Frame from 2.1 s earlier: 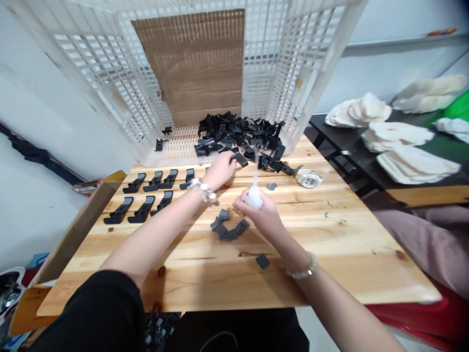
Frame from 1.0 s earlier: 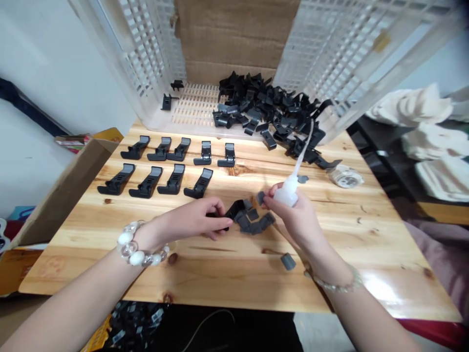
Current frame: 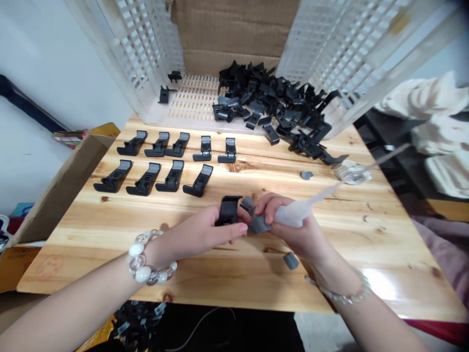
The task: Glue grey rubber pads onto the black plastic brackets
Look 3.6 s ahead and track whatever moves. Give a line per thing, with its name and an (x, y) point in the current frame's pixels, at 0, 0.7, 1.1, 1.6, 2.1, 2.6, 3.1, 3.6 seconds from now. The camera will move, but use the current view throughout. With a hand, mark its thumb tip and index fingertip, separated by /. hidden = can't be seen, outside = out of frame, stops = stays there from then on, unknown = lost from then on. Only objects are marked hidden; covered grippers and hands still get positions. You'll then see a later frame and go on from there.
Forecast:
white glue bottle with long nozzle: (295, 213) (280, 211) (281, 209) (272, 212) (274, 219) (275, 212) (282, 199) (301, 182)
black plastic bracket: (229, 210) (224, 207) (224, 207) (219, 200) (225, 210) (242, 217) (239, 214) (236, 214)
grey rubber pad: (259, 224) (248, 223) (249, 225) (242, 218) (242, 222) (242, 223) (239, 215) (236, 212)
left hand: (248, 227)/(249, 224) (244, 217)/(243, 224) (245, 218)/(241, 226) (241, 209)/(237, 222) (244, 214)/(241, 218) (250, 235)/(247, 215) (247, 214)/(247, 216) (245, 214)/(245, 213)
right hand: (260, 223)/(267, 223) (252, 222)/(252, 215) (254, 220)/(254, 215) (249, 220)/(249, 214) (247, 224)/(250, 223) (247, 225)/(256, 226) (263, 203)/(269, 192) (312, 170)/(294, 177)

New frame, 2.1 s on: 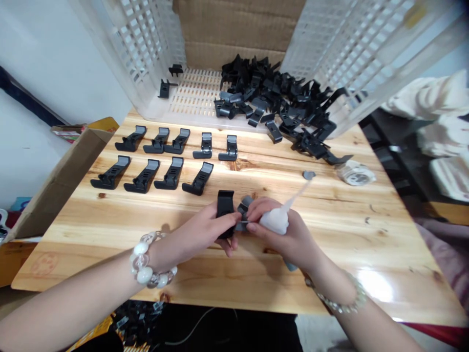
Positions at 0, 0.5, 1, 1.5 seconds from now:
white glue bottle with long nozzle: (276, 220) (278, 214) (285, 200) (306, 182)
black plastic bracket: (226, 209) (243, 217) (239, 215) (237, 214)
grey rubber pad: (243, 223) (242, 224) (239, 216) (237, 212)
left hand: (245, 214)/(242, 218) (251, 236)/(248, 215) (249, 215)/(248, 216) (246, 214)/(246, 213)
right hand: (248, 225)/(251, 224) (248, 226)/(257, 227) (265, 204)/(271, 192) (317, 171)/(298, 178)

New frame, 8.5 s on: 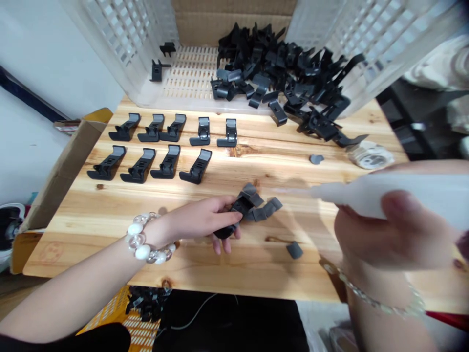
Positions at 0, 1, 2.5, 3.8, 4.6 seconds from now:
white glue bottle with long nozzle: (403, 197) (274, 205) (280, 202) (285, 194) (332, 173)
black plastic bracket: (233, 216) (245, 194) (247, 215) (248, 214) (227, 181)
grey rubber pad: (238, 208) (245, 201) (252, 203) (253, 202) (229, 172)
left hand: (246, 215)/(248, 215) (245, 206)/(252, 191) (252, 216)/(259, 217) (248, 218)/(253, 222) (227, 186)/(231, 179)
right hand: (394, 187)/(402, 185) (258, 206)/(253, 198) (262, 205)/(263, 204) (255, 203)/(266, 198) (290, 177)/(301, 178)

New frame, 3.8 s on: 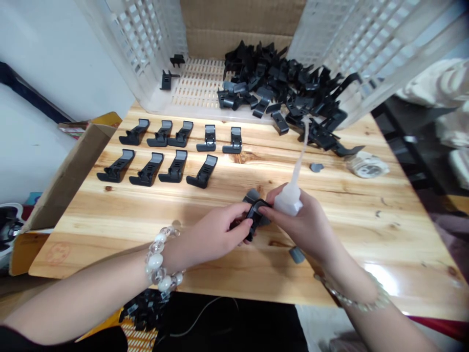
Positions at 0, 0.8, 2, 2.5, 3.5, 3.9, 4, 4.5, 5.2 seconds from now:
white glue bottle with long nozzle: (289, 199) (333, 181) (261, 198) (256, 196) (327, 179) (341, 191) (320, 191) (292, 197) (281, 203)
black plastic bracket: (254, 218) (232, 186) (234, 176) stops
grey rubber pad: (258, 207) (234, 177) (237, 165) stops
black plastic bracket: hidden hidden hidden hidden hidden (261, 200) (254, 199) (249, 213) (245, 204)
grey rubber pad: hidden hidden hidden hidden (301, 169) (307, 178) (288, 185) (261, 203) (255, 217)
left hand: (254, 222)/(258, 226) (233, 191)/(237, 184) (228, 184)/(237, 179) (232, 185)/(236, 182) (298, 112)/(296, 113) (270, 200)/(273, 194) (263, 204)/(266, 196) (253, 213)/(257, 206) (255, 214)/(253, 205)
right hand: (261, 207)/(271, 203) (295, 184)/(305, 185) (259, 202)/(254, 198) (260, 204)/(253, 198) (309, 176)/(304, 170) (318, 184)/(309, 186) (296, 192)/(293, 191) (267, 209)/(269, 206) (257, 216)/(259, 211)

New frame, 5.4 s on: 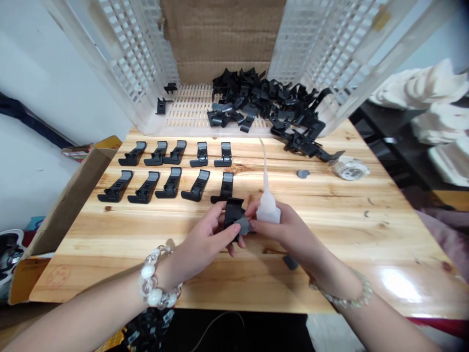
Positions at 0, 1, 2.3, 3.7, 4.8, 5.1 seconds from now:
white glue bottle with long nozzle: (268, 209) (269, 210) (317, 177) (342, 197) (330, 180) (301, 188)
black plastic bracket: (234, 214) (233, 220) (229, 221) (237, 232) (249, 232) (249, 231)
grey rubber pad: (243, 226) (243, 222) (232, 217) (240, 234) hidden hidden
left hand: (244, 224)/(243, 216) (239, 221)/(242, 215) (237, 214)/(237, 218) (245, 233)/(245, 240) (234, 232)/(251, 217) (233, 230)/(251, 216)
right hand: (247, 223)/(249, 217) (244, 222)/(249, 219) (295, 182)/(312, 173) (350, 192)/(349, 193) (347, 161)/(336, 189) (313, 169)/(310, 195)

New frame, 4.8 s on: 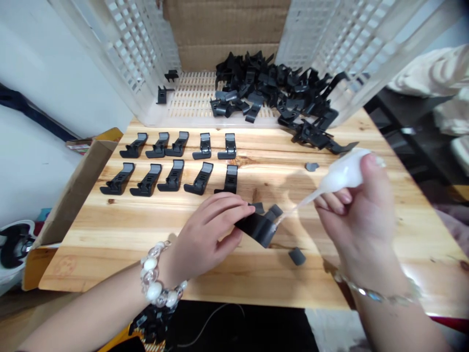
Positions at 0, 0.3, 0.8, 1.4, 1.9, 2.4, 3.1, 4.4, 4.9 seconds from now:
white glue bottle with long nozzle: (347, 172) (313, 181) (299, 188) (281, 197) (280, 194) (280, 198) (321, 175) (373, 184) (374, 184)
black plastic bracket: (256, 227) (255, 226) (252, 218) (244, 208) (244, 208) (240, 201) (239, 206) (237, 215) (237, 216)
left hand: (239, 227)/(258, 212) (238, 225)/(258, 211) (240, 222)/(256, 207) (235, 212)/(246, 197) (237, 214)/(246, 199) (232, 206)/(241, 192) (242, 208)/(246, 217) stops
right hand: (369, 151)/(352, 182) (328, 160)/(322, 188) (312, 168)/(306, 197) (285, 180)/(286, 203) (288, 176)/(286, 201) (284, 180)/(284, 206) (333, 160)/(325, 183) (363, 180)/(377, 178) (367, 181)/(382, 179)

